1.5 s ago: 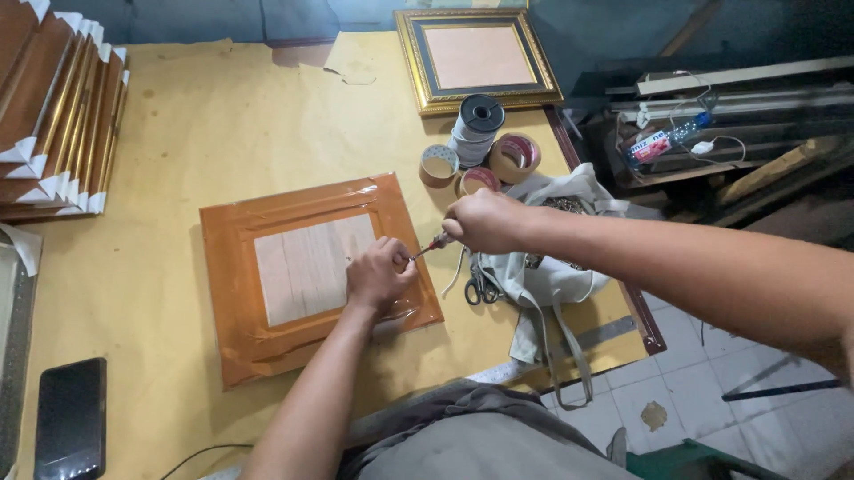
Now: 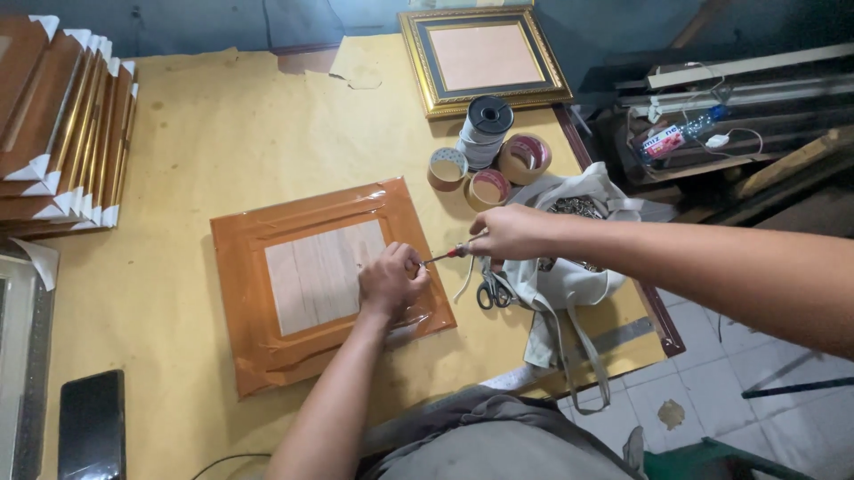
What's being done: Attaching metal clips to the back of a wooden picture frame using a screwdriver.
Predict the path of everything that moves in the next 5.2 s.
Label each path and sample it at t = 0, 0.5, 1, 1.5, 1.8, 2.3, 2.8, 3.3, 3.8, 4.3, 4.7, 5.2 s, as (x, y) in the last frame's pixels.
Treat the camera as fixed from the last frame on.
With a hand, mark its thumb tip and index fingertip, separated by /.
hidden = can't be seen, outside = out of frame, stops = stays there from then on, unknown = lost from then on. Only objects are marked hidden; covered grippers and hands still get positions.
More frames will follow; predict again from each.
screwdriver with red and clear handle: (460, 251) (451, 248) (449, 255) (453, 252) (454, 253) (451, 258) (453, 252) (455, 249) (447, 262) (451, 258) (458, 252) (455, 252)
left hand: (422, 273)/(414, 267) (421, 275)/(413, 268) (422, 274)/(414, 264) (420, 274)/(412, 266) (418, 276)/(411, 268) (419, 275)/(413, 266) (421, 274)/(413, 266) (420, 273)/(413, 266) (429, 280)/(415, 266) (432, 279)/(416, 265) stops
right hand: (467, 253)/(472, 241) (455, 242)/(450, 237) (469, 256)/(443, 257) (480, 247)/(463, 255) (462, 240)/(459, 245) (472, 265)/(444, 255) (486, 247)/(459, 249) (464, 248)/(469, 228) (451, 264)/(447, 273) (470, 260)/(458, 268) (470, 261)/(471, 236) (462, 246)/(457, 242)

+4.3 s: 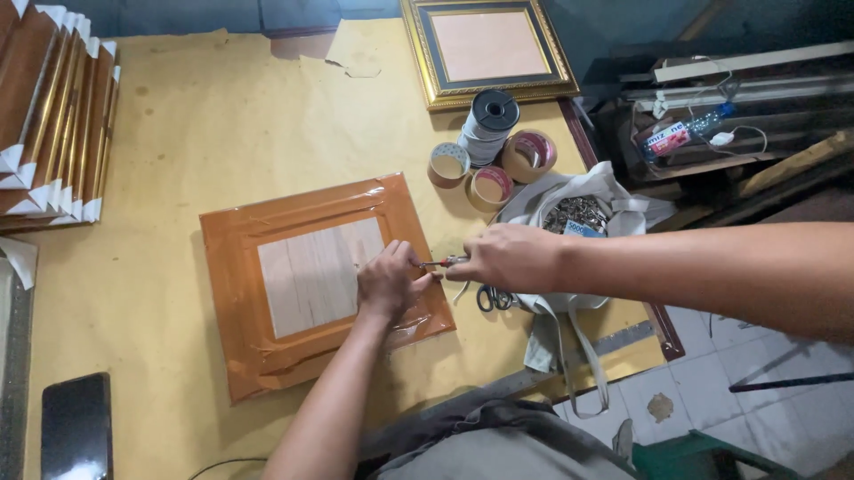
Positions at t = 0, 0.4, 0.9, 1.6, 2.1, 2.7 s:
right hand: (472, 263)/(459, 271) (471, 263)/(471, 236) (462, 248)/(457, 243) (464, 252)/(455, 243) (462, 260)/(446, 273) (482, 261)/(456, 250)

